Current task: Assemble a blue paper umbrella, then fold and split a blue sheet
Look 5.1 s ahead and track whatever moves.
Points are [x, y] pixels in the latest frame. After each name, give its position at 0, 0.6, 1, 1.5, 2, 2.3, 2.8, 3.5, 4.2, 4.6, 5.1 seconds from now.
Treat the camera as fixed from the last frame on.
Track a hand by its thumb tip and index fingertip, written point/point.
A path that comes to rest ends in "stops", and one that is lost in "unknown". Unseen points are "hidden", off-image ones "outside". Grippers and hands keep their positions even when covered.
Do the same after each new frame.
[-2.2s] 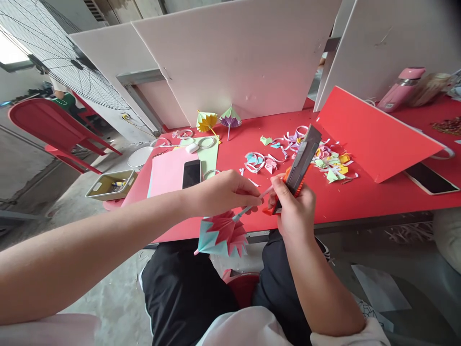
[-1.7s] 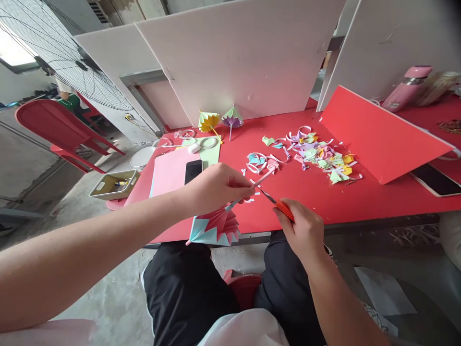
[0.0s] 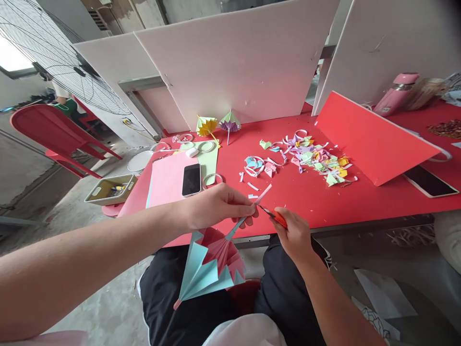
blue and pink paper umbrella: [210, 264] [224, 235] [225, 240] [221, 242] [214, 224] [206, 210] [199, 182] [198, 176] [246, 155] [235, 159] [230, 151]
orange utility knife: [279, 219] [298, 222] [289, 212] [285, 207] [291, 198] [283, 192] [290, 198] stops
left hand: [259, 210]/[255, 225] [253, 189]/[254, 208] [261, 194]/[264, 207] [260, 194]/[258, 208] [248, 176]/[249, 191] [246, 186]/[244, 198] [247, 196]/[247, 202] [245, 192]/[247, 199] [236, 217]/[252, 216] [234, 200]/[237, 196] [227, 200]/[229, 195]
right hand: [273, 217]/[272, 214] [289, 219]/[289, 217] [283, 208]/[283, 203] [277, 206]/[281, 204] [286, 200]/[293, 198] [282, 193]/[286, 184] [257, 194]/[253, 200] [279, 168]/[274, 161] [248, 193]/[244, 197] [234, 187]/[232, 191] [227, 181]/[227, 181]

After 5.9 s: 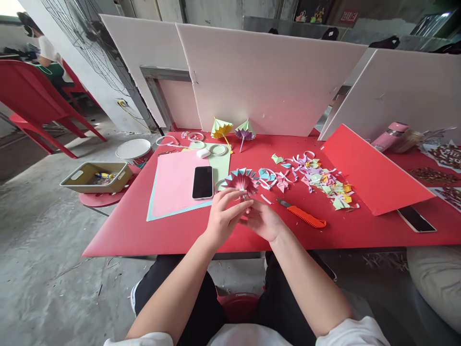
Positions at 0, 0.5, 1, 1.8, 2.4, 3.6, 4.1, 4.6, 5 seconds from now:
blue and pink paper umbrella: [241, 182] [218, 192] [217, 196] [204, 205] [227, 192] [252, 190] [267, 169] [247, 158] [245, 160]
left hand: [242, 206]/[252, 202] [245, 206]/[259, 201] [247, 209]/[261, 201] [241, 204]/[245, 204] [246, 210]/[254, 204] [252, 225]/[256, 227] [247, 190]/[251, 190] [242, 183]/[245, 190] [242, 187]/[244, 195]
right hand: [247, 199]/[246, 203] [268, 212]/[262, 207] [266, 212]/[263, 210] [274, 202]/[271, 202] [264, 210]/[257, 208] [251, 209]/[245, 210] [259, 182]/[258, 183] [245, 176]/[242, 176] [245, 175]/[240, 176]

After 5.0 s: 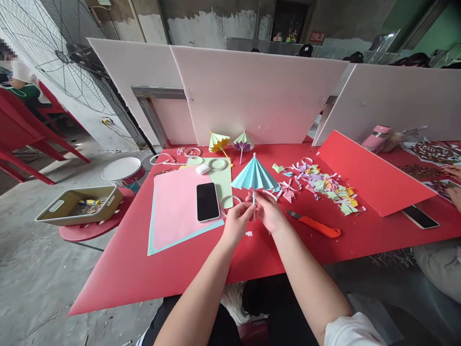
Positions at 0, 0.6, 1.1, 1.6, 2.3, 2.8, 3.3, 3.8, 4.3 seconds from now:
blue and pink paper umbrella: [254, 176] [257, 175] [244, 170] [212, 162] [244, 169] [244, 170] [218, 175] [235, 176] [227, 176]
left hand: [255, 205]/[257, 213] [259, 207]/[259, 215] [249, 202]/[248, 207] [229, 194]/[225, 194] [248, 203]/[249, 206] [251, 208]/[255, 208] [232, 197]/[235, 198] [245, 205]/[249, 206] [246, 207]/[245, 209]
right hand: [256, 192]/[251, 194] [257, 186]/[253, 187] [259, 189]/[250, 189] [247, 197]/[242, 200] [246, 182]/[240, 184] [247, 182]/[242, 184] [240, 187]/[233, 186] [240, 187]/[236, 191] [237, 189]/[232, 192]

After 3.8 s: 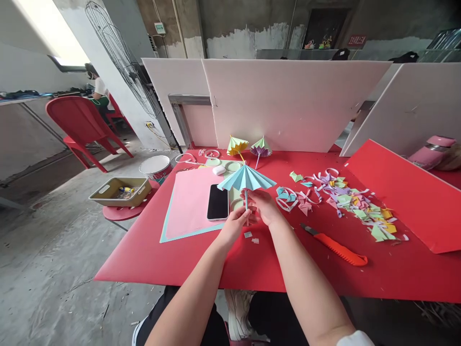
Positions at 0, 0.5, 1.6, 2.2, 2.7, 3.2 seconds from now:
blue and pink paper umbrella: [246, 179] [238, 178] [240, 182] [237, 183] [213, 211] [213, 213]
left hand: [253, 209]/[257, 211] [253, 211]/[253, 213] [245, 209]/[254, 210] [212, 196]/[216, 208] [207, 192]/[212, 196] [203, 188]/[205, 189]
right hand: [249, 190]/[245, 193] [247, 192]/[242, 194] [243, 195]/[236, 201] [241, 200]/[238, 207] [225, 216]/[227, 225] [233, 233]/[232, 238]

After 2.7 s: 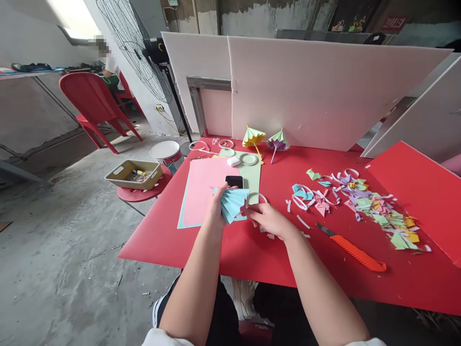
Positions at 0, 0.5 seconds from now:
right hand: [246, 210]/[246, 218] [253, 226]/[250, 231]

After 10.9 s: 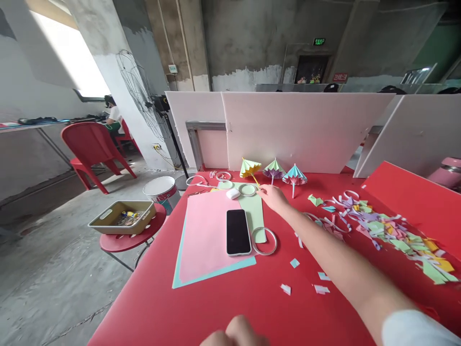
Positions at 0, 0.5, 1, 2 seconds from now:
green and yellow paper umbrella: [250, 168] [244, 165] [191, 230] [203, 229]
right hand: [259, 193]/[259, 191] [253, 182]/[255, 181] [245, 241]/[239, 246] [242, 257]/[240, 257]

